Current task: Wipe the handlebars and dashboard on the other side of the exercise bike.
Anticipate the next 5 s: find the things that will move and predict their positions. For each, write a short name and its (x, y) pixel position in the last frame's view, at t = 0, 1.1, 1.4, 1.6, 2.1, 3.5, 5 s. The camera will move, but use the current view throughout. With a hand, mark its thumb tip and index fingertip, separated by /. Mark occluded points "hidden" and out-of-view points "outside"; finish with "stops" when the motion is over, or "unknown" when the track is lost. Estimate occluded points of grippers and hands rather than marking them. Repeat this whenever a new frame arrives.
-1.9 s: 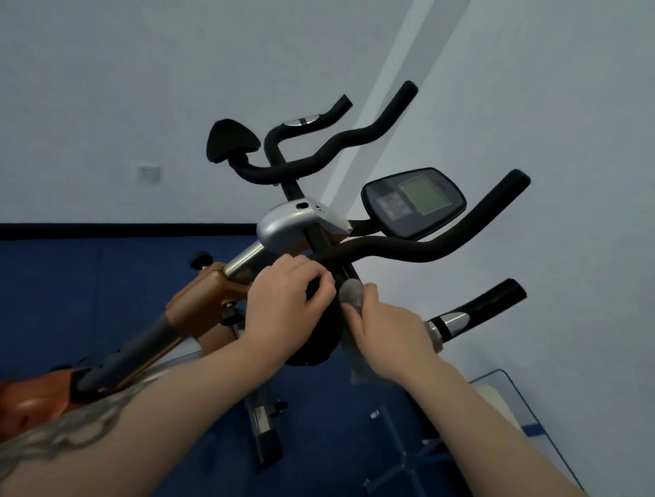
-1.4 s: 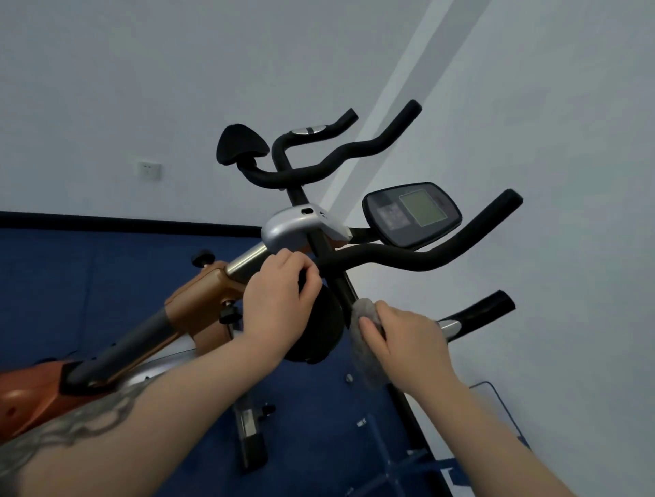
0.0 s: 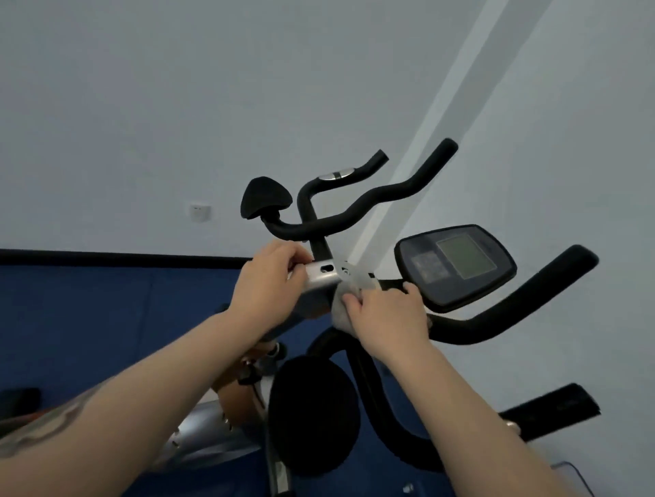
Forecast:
grey cleaning cloth: (342, 307) (353, 259) (346, 320) (367, 324) (429, 280) (423, 275) (434, 264)
left hand: (301, 261)/(310, 257) (308, 263)/(321, 265) (333, 244)/(343, 247) (350, 238)/(357, 245) (374, 251)/(370, 260) (373, 248)/(362, 265) (371, 247)/(360, 263)
right hand: (351, 290)/(357, 299) (352, 256)/(356, 266) (338, 261)/(355, 263) (360, 265)/(364, 274) (445, 248)/(470, 231) (447, 253)/(486, 244) (447, 240)/(470, 221)

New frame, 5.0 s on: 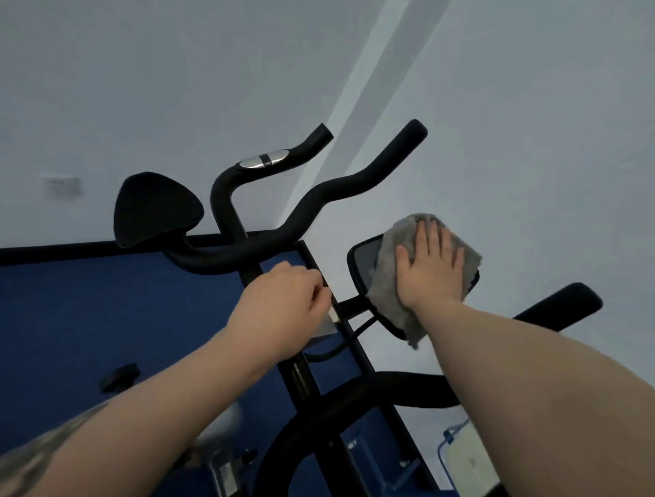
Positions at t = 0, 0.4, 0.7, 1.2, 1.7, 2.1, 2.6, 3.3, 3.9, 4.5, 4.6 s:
grey cleaning cloth: (391, 272) (370, 280) (363, 271) (370, 316) (443, 371) outside outside outside (346, 485) outside (498, 495)
left hand: (327, 279)/(314, 302) (329, 282)/(315, 301) (326, 280)/(314, 299) (314, 285)/(315, 298) (351, 399)/(363, 405) outside/(313, 468) (291, 491)/outside (346, 494)/outside (313, 488)/outside stops
right hand: (406, 245)/(429, 219) (388, 255)/(420, 233) (380, 236)/(390, 214) (398, 274)/(374, 283) (491, 338)/(447, 359) (385, 492)/(379, 485) outside/(367, 494) outside outside/(359, 460) outside outside/(524, 482)

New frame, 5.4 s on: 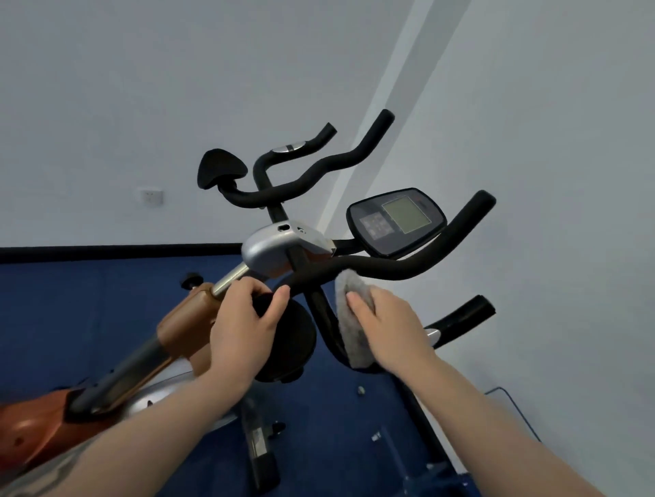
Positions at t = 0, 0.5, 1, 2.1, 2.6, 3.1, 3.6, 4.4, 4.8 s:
grey cleaning cloth: (351, 318) (302, 260) (358, 309) (284, 449) outside outside outside outside outside
left hand: (284, 286)/(274, 298) (284, 290)/(273, 303) (285, 286)/(273, 297) (263, 431)/(243, 450) outside/(163, 461) outside outside outside outside
right hand: (349, 290)/(357, 315) (305, 250)/(318, 261) (367, 297)/(360, 315) (334, 436)/(347, 406) outside outside outside outside outside

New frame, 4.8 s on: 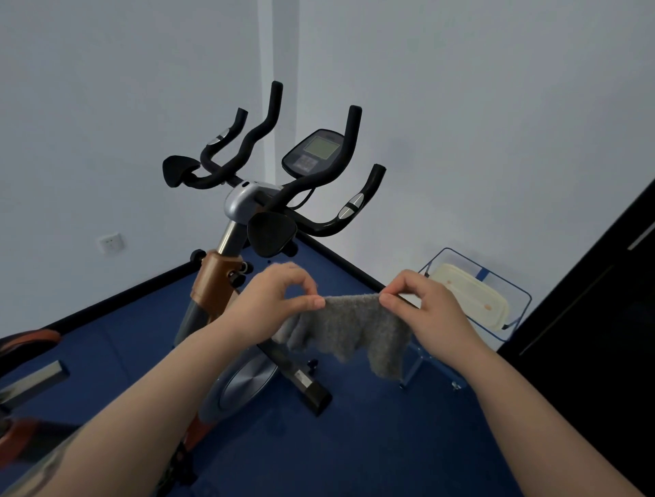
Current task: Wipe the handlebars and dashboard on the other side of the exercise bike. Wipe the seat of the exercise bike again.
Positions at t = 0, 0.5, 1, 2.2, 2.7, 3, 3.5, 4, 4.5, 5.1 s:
grey cleaning cloth: (348, 328) (350, 338) (353, 336) (270, 387) (91, 442) (12, 463) (31, 434) outside outside outside
left hand: (325, 303)/(317, 303) (337, 282)/(352, 297) (330, 299)/(330, 283) (220, 390)/(220, 392) (8, 475)/(3, 460) outside outside outside outside outside
right hand: (381, 298)/(382, 302) (367, 283)/(351, 295) (366, 297)/(358, 296) (283, 360)/(292, 359) (94, 410)/(98, 412) (15, 429)/(18, 429) (34, 406)/(36, 408) outside outside outside

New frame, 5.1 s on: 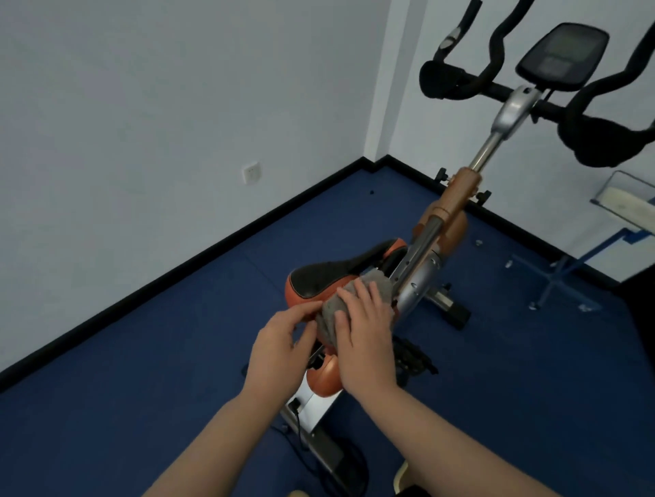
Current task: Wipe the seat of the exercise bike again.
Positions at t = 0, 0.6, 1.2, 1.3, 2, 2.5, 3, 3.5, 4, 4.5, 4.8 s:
grey cleaning cloth: (343, 302) (355, 298) (362, 285) (362, 291) (371, 263) (369, 262) (362, 265) (370, 260) (342, 272) (329, 272) (304, 268)
left hand: (315, 321)/(328, 302) (319, 315)/(336, 306) (320, 308)/(327, 303) (323, 308)/(329, 303) (331, 297)/(336, 292) (339, 302)/(339, 298) (336, 300)/(307, 301) (337, 300)/(303, 295) (338, 298)/(304, 295) (330, 304)/(302, 297) (343, 298)/(300, 292)
right hand: (340, 307)/(339, 284) (347, 300)/(389, 282) (365, 279)/(378, 288) (357, 284)/(375, 288) (370, 260)/(402, 261) (377, 253)/(367, 241) (359, 254)/(350, 255) (370, 251)/(363, 253) (341, 262)/(328, 265) (325, 256)/(326, 272) (306, 257)/(307, 267)

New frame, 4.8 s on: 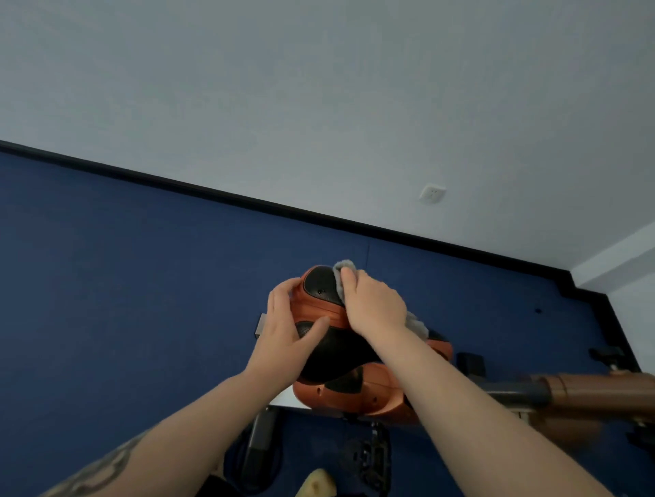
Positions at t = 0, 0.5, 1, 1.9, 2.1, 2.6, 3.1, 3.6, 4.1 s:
grey cleaning cloth: (342, 275) (338, 283) (313, 270) (345, 273) (325, 283) (311, 271) (295, 288) (343, 288) (379, 303)
left hand: (329, 320)/(305, 280) (327, 352)/(315, 308) (323, 355)/(318, 311) (320, 354)/(320, 310) (322, 355)/(323, 327) (322, 350)/(315, 324) (321, 348)/(313, 325) (318, 356)/(291, 290) (317, 321)/(320, 270)
right hand: (346, 266)/(349, 278) (336, 272)/(333, 261) (312, 265)/(317, 261) (344, 262)/(347, 265) (323, 276)/(318, 258) (310, 273)/(301, 269) (276, 302)/(286, 307) (351, 280)/(353, 274) (394, 294)/(390, 314)

